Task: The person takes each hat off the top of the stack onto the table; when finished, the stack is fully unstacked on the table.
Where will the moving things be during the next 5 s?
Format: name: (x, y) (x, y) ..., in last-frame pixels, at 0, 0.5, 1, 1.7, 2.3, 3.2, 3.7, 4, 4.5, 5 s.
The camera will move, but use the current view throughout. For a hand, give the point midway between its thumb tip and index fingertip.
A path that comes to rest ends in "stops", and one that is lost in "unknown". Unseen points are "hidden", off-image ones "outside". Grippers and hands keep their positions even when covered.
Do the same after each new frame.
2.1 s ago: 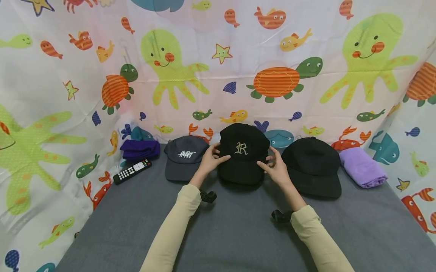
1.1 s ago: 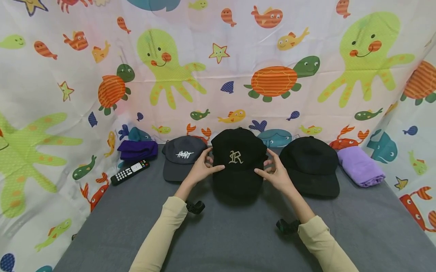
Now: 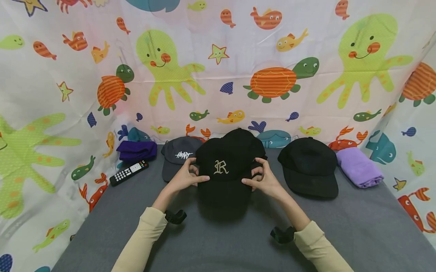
black cap with gold R: (223, 171) (216, 174) (207, 179) (193, 185) (181, 193) (156, 208) (142, 218) (135, 222) (131, 225) (138, 217)
left hand: (204, 167) (196, 170) (188, 173) (175, 180) (161, 187) (135, 201) (120, 210) (111, 214) (108, 218) (118, 210)
right hand: (251, 168) (244, 171) (236, 175) (223, 183) (211, 191) (189, 207) (177, 217) (171, 222) (168, 222) (172, 217)

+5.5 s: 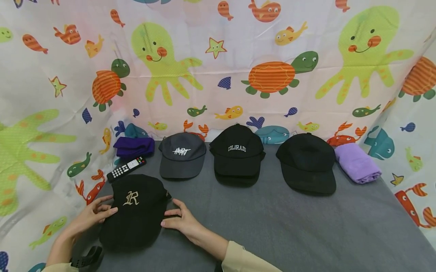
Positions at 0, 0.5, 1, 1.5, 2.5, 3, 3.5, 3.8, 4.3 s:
black cap with gold R: (136, 208) (137, 200) stops
left hand: (118, 200) (119, 195) (119, 193) (121, 190) (131, 182) (153, 177) (187, 177) (206, 178) (218, 171)
right hand: (170, 209) (167, 206) (168, 204) (173, 204) (189, 191) (201, 188) (218, 180) (233, 173) (252, 168)

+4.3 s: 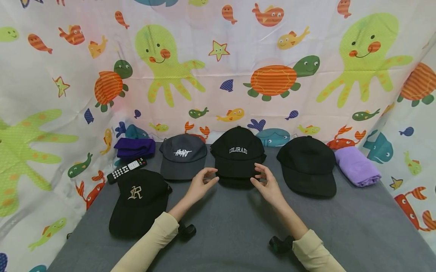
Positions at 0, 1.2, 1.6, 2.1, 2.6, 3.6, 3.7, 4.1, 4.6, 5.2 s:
black Colorado cap: (238, 153) (238, 152) (238, 152) (238, 154) (239, 157) (246, 161) (247, 161) (256, 167) (268, 176) (288, 192)
left hand: (220, 173) (222, 156) (219, 151) (218, 151) (221, 155) (224, 159) (226, 160) (233, 165) (243, 174) (260, 190)
right hand: (254, 170) (260, 156) (260, 153) (261, 151) (261, 151) (270, 154) (271, 155) (280, 159) (294, 167) (315, 186)

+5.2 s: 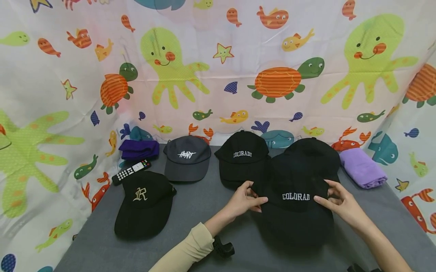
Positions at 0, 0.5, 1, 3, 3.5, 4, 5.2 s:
black Colorado cap: (294, 194) (310, 209) (330, 220) (390, 233) (388, 232) stops
left hand: (265, 191) (278, 205) (296, 214) (345, 225) (335, 219) (327, 211) (289, 194)
right hand: (320, 187) (338, 201) (361, 207) unknown

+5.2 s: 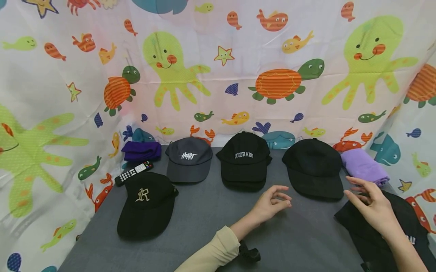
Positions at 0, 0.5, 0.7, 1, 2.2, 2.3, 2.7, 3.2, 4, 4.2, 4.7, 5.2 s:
black Colorado cap: (243, 156) (243, 156) (243, 156) (243, 156) (243, 156) (243, 156) (244, 156) (245, 155) (247, 159) (248, 161) (247, 171) (246, 179)
left hand: (290, 194) (269, 186) (263, 183) (252, 177) (229, 166) (229, 165) (229, 161) (230, 158) (225, 155) (225, 156) (223, 162) (222, 169)
right hand: (345, 184) (314, 181) (305, 180) (289, 181) (266, 167) (265, 165) (264, 161) (266, 159) (271, 156) (273, 156) (273, 164) (273, 170)

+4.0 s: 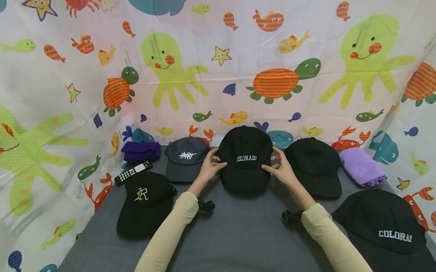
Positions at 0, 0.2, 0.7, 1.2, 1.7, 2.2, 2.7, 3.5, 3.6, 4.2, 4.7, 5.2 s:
black Colorado cap: (245, 158) (246, 160) (245, 170) (244, 178) (239, 189) (230, 203) (221, 215) (208, 224) (207, 224) (204, 222) (201, 222) (200, 222)
left hand: (223, 155) (223, 156) (221, 162) (220, 168) (214, 177) (206, 190) (197, 202) (183, 212) (183, 212) (183, 208) (181, 207) (179, 207)
right hand: (269, 155) (270, 155) (271, 163) (270, 169) (266, 179) (258, 190) (250, 202) (240, 213) (239, 212) (236, 205) (233, 209) (230, 206)

